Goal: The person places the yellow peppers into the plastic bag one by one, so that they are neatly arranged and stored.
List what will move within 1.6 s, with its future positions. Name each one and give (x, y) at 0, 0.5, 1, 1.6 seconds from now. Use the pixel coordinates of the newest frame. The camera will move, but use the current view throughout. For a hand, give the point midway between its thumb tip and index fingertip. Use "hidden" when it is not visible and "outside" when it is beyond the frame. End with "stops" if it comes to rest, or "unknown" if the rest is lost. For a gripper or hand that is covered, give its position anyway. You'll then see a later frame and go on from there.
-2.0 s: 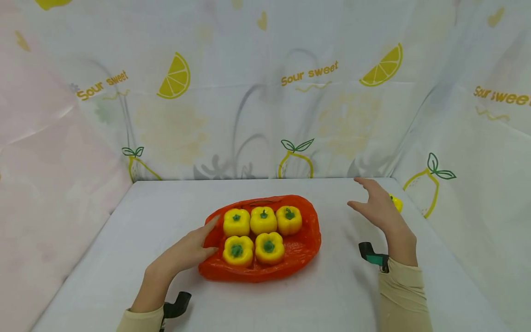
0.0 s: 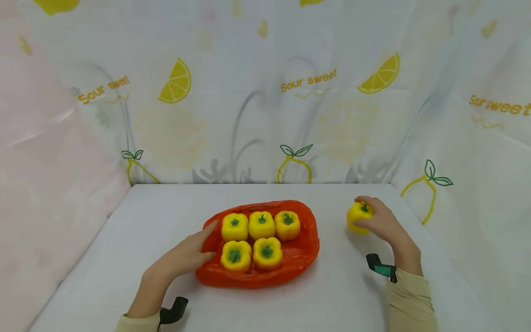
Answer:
yellow bell pepper: (360, 218) (343, 206) (317, 216) (296, 243)
right hand: (351, 211) (334, 202) (306, 216) (286, 242)

